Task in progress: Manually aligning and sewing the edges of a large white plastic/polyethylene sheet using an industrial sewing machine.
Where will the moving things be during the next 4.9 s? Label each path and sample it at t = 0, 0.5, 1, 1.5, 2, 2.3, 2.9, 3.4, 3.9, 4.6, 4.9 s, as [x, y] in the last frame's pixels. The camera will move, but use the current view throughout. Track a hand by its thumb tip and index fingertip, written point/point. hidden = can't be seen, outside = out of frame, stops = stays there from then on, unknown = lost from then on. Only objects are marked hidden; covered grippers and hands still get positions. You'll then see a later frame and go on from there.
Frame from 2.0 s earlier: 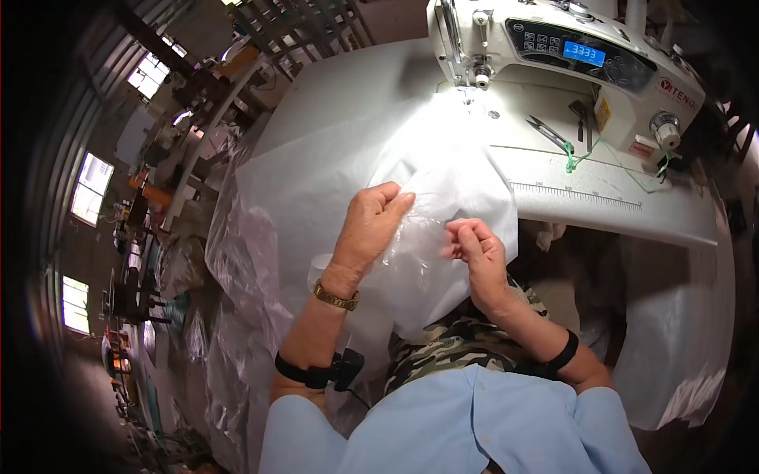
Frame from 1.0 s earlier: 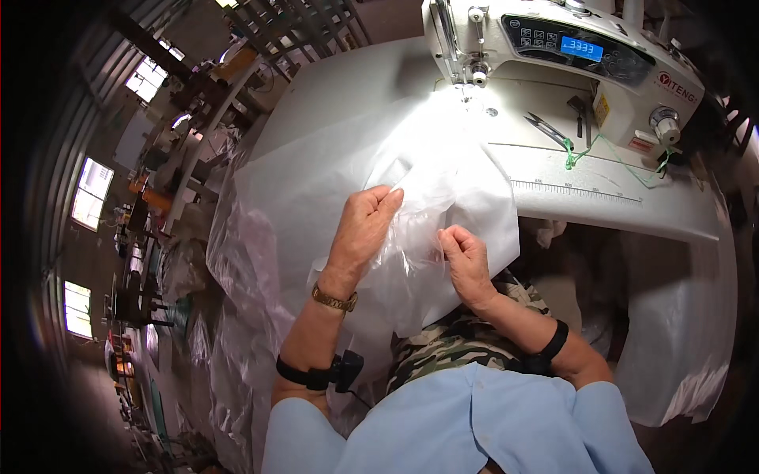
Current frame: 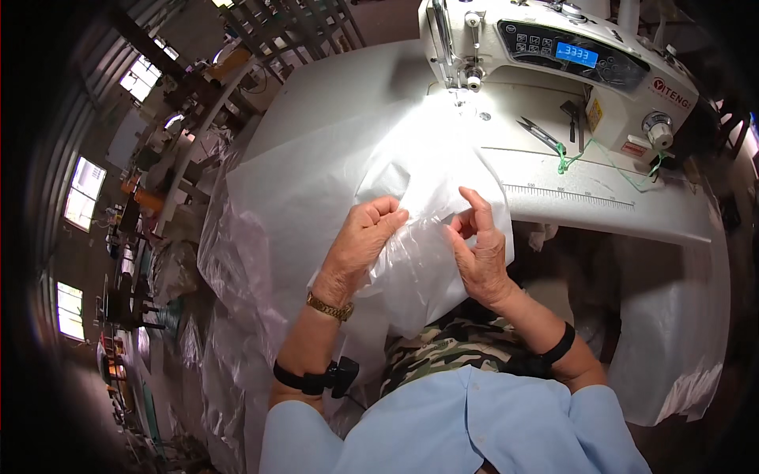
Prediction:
left hand: [407, 210]/[412, 222] [407, 213]/[415, 216] [407, 214]/[406, 229] [410, 214]/[406, 231] [419, 223]/[421, 232] [418, 226]/[428, 227] [427, 214]/[421, 230] [430, 207]/[420, 226] [435, 210]/[424, 224] [451, 214]/[440, 228] [450, 214]/[443, 225]
right hand: [447, 228]/[456, 202] [450, 271]/[445, 265] [411, 330]/[405, 317] [453, 163]/[449, 157] [437, 186]/[432, 169] [425, 250]/[426, 215] [434, 288]/[424, 266] [503, 243]/[502, 250] [486, 251]/[491, 219] [498, 249]/[510, 252] [447, 266]/[464, 265]

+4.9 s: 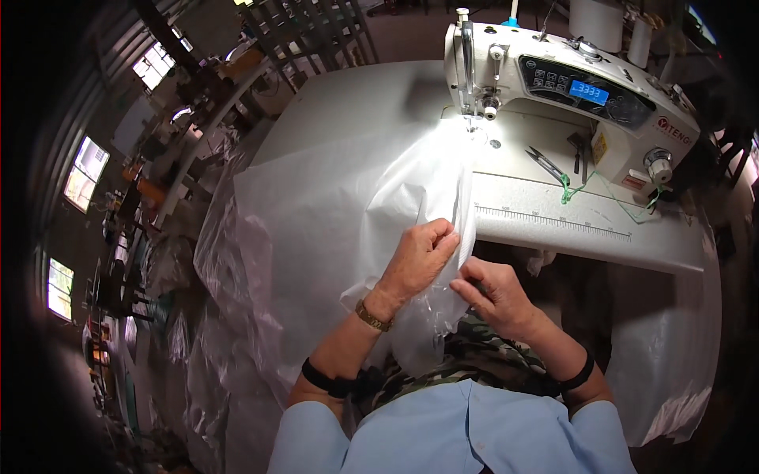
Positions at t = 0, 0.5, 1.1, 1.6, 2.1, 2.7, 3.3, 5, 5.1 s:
large white plastic sheet with clear liner: [334, 243] [340, 238] [343, 168] [327, 223] [323, 242] [321, 239] [318, 246] [328, 237] [328, 237]
left hand: [457, 236]/[449, 246] [446, 247]/[437, 253] [407, 218]/[403, 214] [409, 275]/[410, 266] [410, 270]/[416, 253] [418, 274]/[426, 240] [426, 275]/[436, 248] [428, 257]/[423, 249] [426, 257]/[422, 249]
right hand: [452, 285]/[467, 285] [415, 320]/[425, 315] [365, 268]/[362, 257] [434, 250]/[432, 242] [447, 193]/[443, 180] [396, 270]/[386, 253] [459, 206]/[446, 197] [452, 205]/[451, 196] [451, 204]/[451, 196]

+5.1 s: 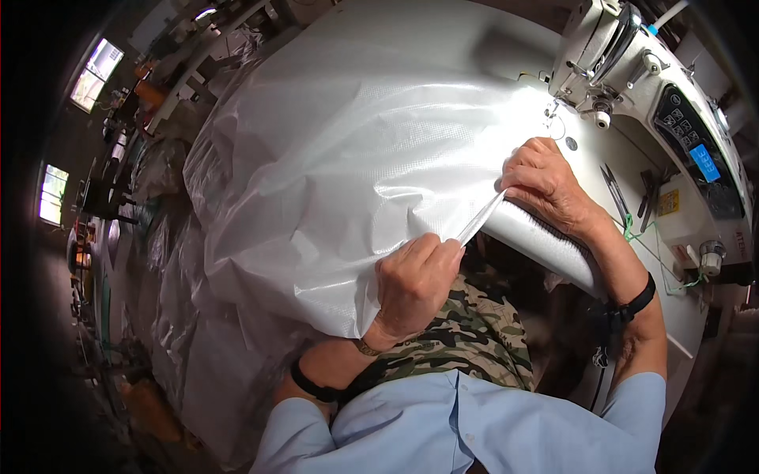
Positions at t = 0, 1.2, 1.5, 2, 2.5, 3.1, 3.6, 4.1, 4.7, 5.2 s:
large white plastic sheet with clear liner: [338, 196] [345, 195] [348, 187] [346, 190] [349, 189] [347, 188] [354, 173] [372, 165] [386, 147] [359, 167]
left hand: [456, 255]/[455, 246] [464, 268]/[473, 244] [477, 275]/[487, 252] [476, 273]/[487, 250] [480, 280]/[491, 258] [485, 278]/[497, 259] [483, 273]/[490, 263] [488, 254]/[488, 252] [515, 162]/[506, 163] [482, 224]/[497, 174]
right hand: [504, 199]/[505, 187] [509, 179]/[520, 169] [512, 175]/[529, 163] [516, 174]/[528, 160] [522, 160]/[537, 139] [530, 175]/[542, 161] [521, 176]/[528, 158] [518, 176]/[530, 153] [535, 165]/[536, 135] [537, 163]/[547, 137]

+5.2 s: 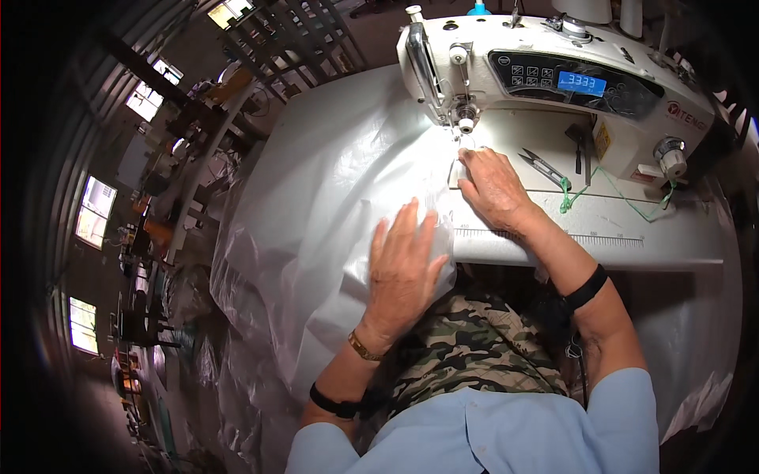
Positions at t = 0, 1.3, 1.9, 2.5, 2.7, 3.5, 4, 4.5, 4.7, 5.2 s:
large white plastic sheet with clear liner: [326, 249] [346, 255] [357, 262] [360, 279] [361, 274] [337, 281] [344, 278] [326, 305] [319, 296] [344, 303]
left hand: [435, 254]/[423, 211] [350, 214]/[354, 190] [346, 215]/[351, 190] [365, 252]/[323, 216] [351, 253]/[319, 218] [292, 178]/[292, 176] [385, 327]/[396, 319] [415, 298]/[412, 297] [392, 282]/[398, 280] [365, 244]/[374, 248]
right hand: [467, 183]/[465, 156] [369, 342]/[366, 344] [493, 389]/[485, 377] [477, 286]/[475, 253] [446, 256]/[435, 222] [423, 229]/[429, 209] [335, 462]/[329, 448] [391, 414]/[390, 400] [449, 308]/[451, 306] [491, 258]/[485, 265]

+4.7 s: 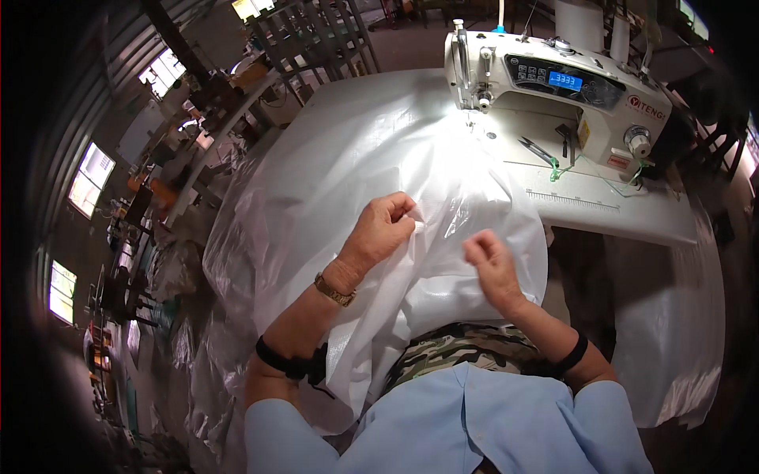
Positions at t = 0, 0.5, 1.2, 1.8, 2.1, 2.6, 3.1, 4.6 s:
large white plastic sheet with clear liner: [344, 231] [368, 236] [355, 227] [359, 216] [357, 211] [359, 209] [350, 202] [337, 216]
left hand: [413, 222]/[418, 221] [401, 175]/[408, 180] [435, 219]/[437, 223] [437, 226]/[438, 232] [426, 218]/[428, 224] [421, 210]/[425, 221] [413, 200]/[415, 207] [400, 207]/[394, 223]
right hand: [459, 251]/[459, 254] [494, 216]/[489, 222] [485, 204]/[478, 218] [450, 220]/[442, 228] [433, 231]/[435, 248] [425, 237]/[419, 244] [459, 202]/[442, 207] [437, 222]/[440, 229]

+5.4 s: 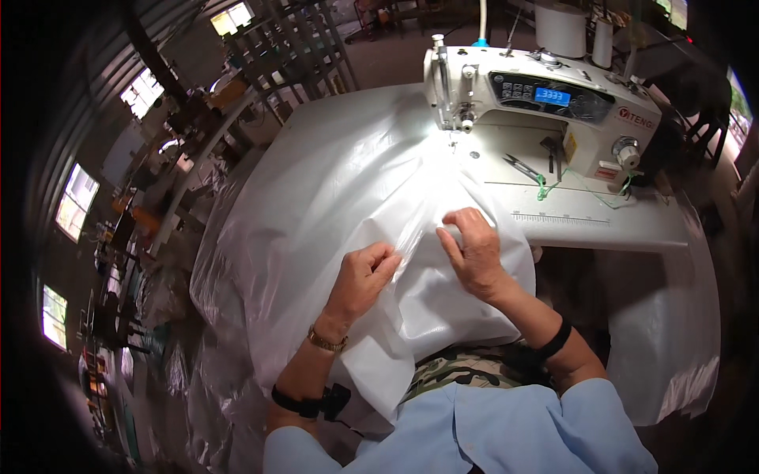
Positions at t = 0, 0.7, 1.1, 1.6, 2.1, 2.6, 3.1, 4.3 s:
large white plastic sheet with clear liner: [332, 249] [335, 250] [331, 260] [324, 268] [324, 270] [342, 257] [347, 189] [318, 255]
left hand: [397, 258]/[392, 268] [406, 260]/[405, 268] [414, 263]/[412, 270] [427, 261]/[426, 267] [433, 267]/[432, 270] [417, 272]/[410, 282] [395, 221]/[390, 219] [400, 295]/[403, 273]
right hand: [435, 249]/[441, 245] [408, 293]/[406, 275] [522, 260]/[531, 255] [482, 294]/[489, 297] [428, 317]/[444, 315] [411, 344]/[419, 337] [336, 287]/[328, 273] [433, 215]/[431, 213]

